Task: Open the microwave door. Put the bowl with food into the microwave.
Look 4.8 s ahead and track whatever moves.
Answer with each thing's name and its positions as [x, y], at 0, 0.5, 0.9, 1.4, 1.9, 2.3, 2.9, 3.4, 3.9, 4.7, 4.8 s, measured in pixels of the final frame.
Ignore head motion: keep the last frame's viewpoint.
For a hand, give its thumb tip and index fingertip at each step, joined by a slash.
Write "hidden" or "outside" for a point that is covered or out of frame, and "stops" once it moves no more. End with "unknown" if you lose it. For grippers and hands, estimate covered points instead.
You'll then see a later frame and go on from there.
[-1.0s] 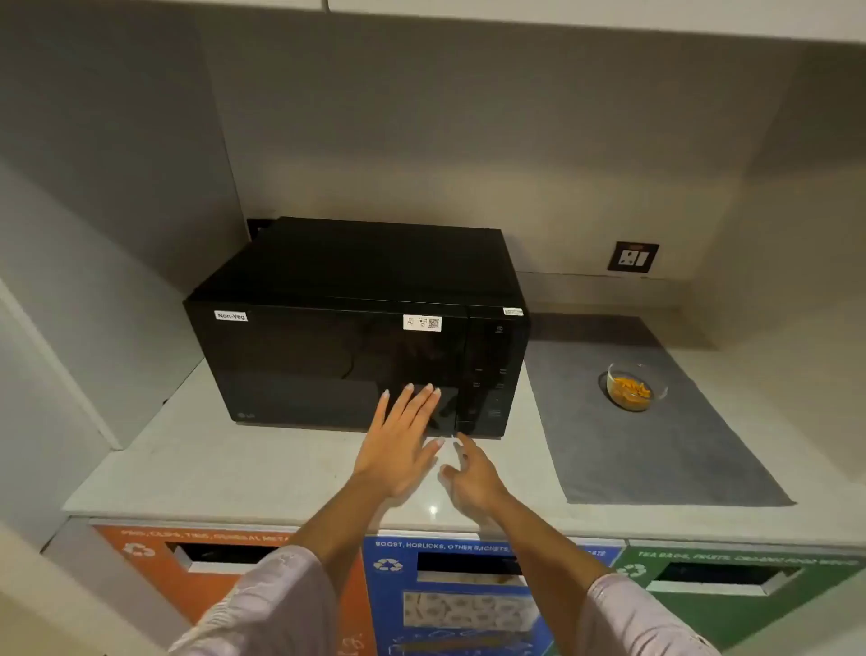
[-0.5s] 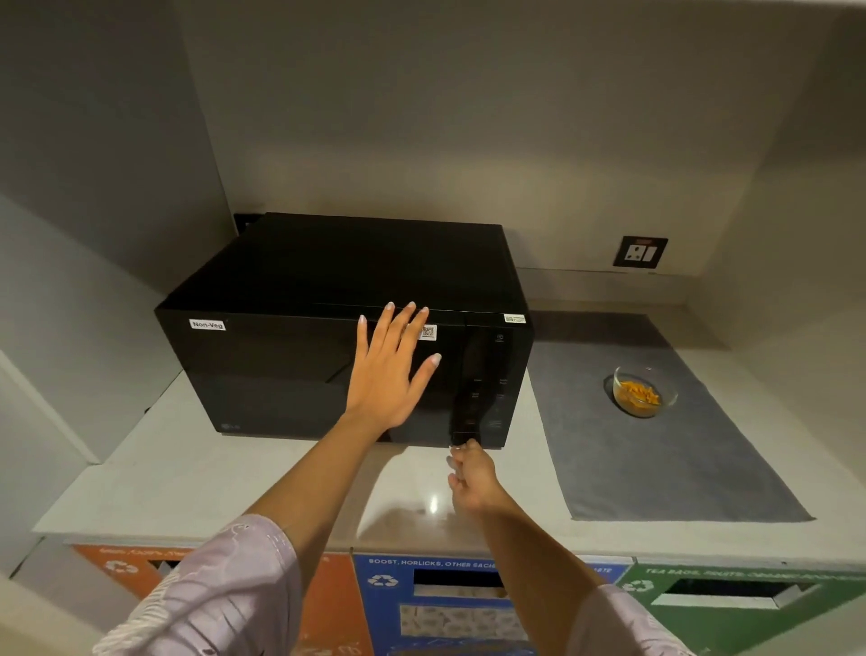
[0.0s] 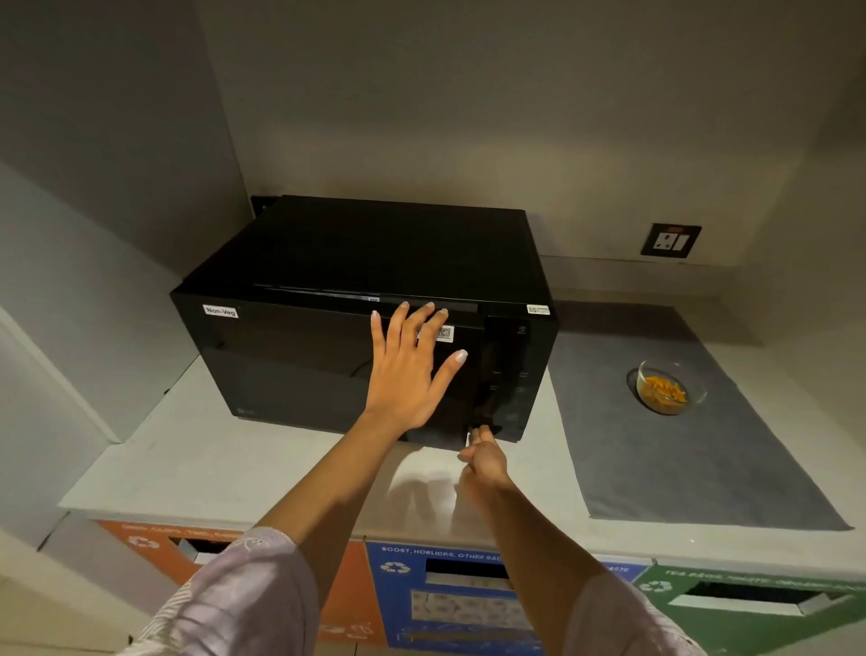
black microwave door: [336, 372] [299, 416] [210, 476] [116, 495] [110, 500] [95, 485] stops
small glass bowl of orange food: [667, 390] [667, 390] [667, 390] [667, 390] [667, 390] [667, 390] [667, 390] [667, 390] [672, 386] [656, 392] [651, 397]
left hand: [460, 351]/[440, 312] [370, 349]/[384, 395] [257, 439]/[240, 370] [126, 471]/[126, 369] [146, 446]/[151, 367] [263, 441]/[253, 398] [532, 425]/[523, 398] [681, 393]/[663, 373] [681, 383]/[638, 361] [654, 390]/[627, 376] [642, 398]/[622, 383]
right hand: [456, 436]/[475, 421] [418, 424]/[402, 438] [250, 435]/[240, 409] [130, 479]/[137, 437] [144, 464]/[143, 433] [266, 441]/[274, 403] [544, 433]/[545, 407] [693, 419]/[697, 401] [687, 396]/[707, 385] [686, 399]/[678, 392] [685, 403]/[678, 396]

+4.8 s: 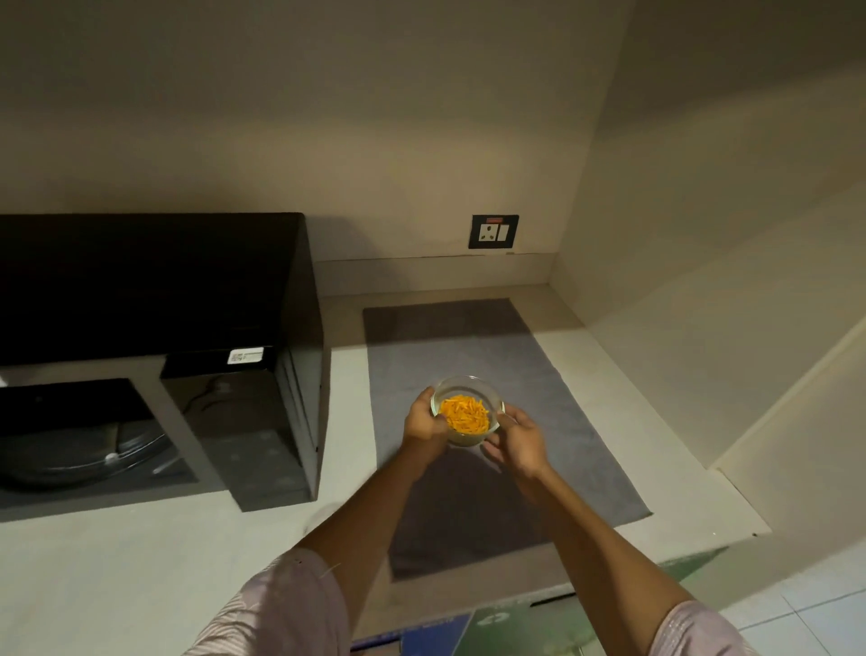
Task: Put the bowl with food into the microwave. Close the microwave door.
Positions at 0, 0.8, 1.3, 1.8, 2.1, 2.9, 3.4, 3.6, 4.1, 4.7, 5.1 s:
black microwave door: outside outside outside outside outside outside outside outside outside [77, 489] [106, 435]
small glass bowl of orange food: [465, 411] [201, 584] outside [25, 436] [57, 407] [59, 398] outside outside outside hidden hidden
left hand: [452, 417]/[439, 398] [152, 604]/[158, 554] outside outside outside/[22, 380] [26, 403]/[22, 394] outside outside outside outside outside
right hand: [494, 414]/[488, 407] [247, 585]/[263, 561] [42, 558]/[30, 551] [86, 407]/[77, 415] [102, 376]/[101, 381] [98, 386]/[127, 363] outside outside outside outside [74, 439]/[9, 353]

